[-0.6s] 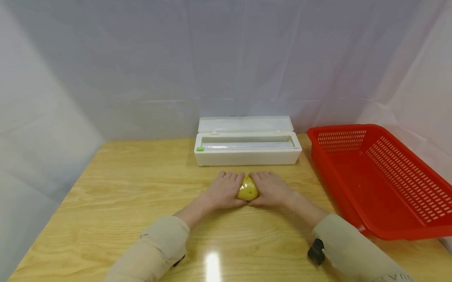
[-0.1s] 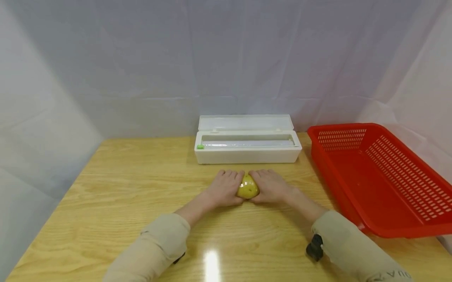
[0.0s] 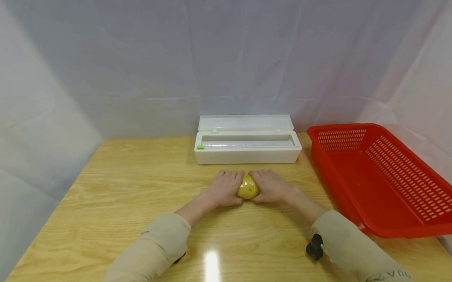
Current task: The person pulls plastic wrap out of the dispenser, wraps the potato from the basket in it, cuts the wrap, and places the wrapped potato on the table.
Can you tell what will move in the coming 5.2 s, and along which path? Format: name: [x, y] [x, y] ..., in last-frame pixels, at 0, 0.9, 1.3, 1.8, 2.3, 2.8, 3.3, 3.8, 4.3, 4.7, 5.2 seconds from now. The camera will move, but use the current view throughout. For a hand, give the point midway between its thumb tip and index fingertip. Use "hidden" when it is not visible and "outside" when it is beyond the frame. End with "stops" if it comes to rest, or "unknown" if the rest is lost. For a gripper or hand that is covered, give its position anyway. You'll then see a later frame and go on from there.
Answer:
left hand: [237, 184] [231, 184] [231, 185] [225, 187] [221, 189] [221, 187] [227, 183] [231, 188] [228, 192] [226, 190] [229, 194]
right hand: [244, 185] [250, 183] [250, 180] [253, 182] [257, 184] [257, 182] [257, 178] [246, 186] [238, 183] [234, 183] [234, 184]

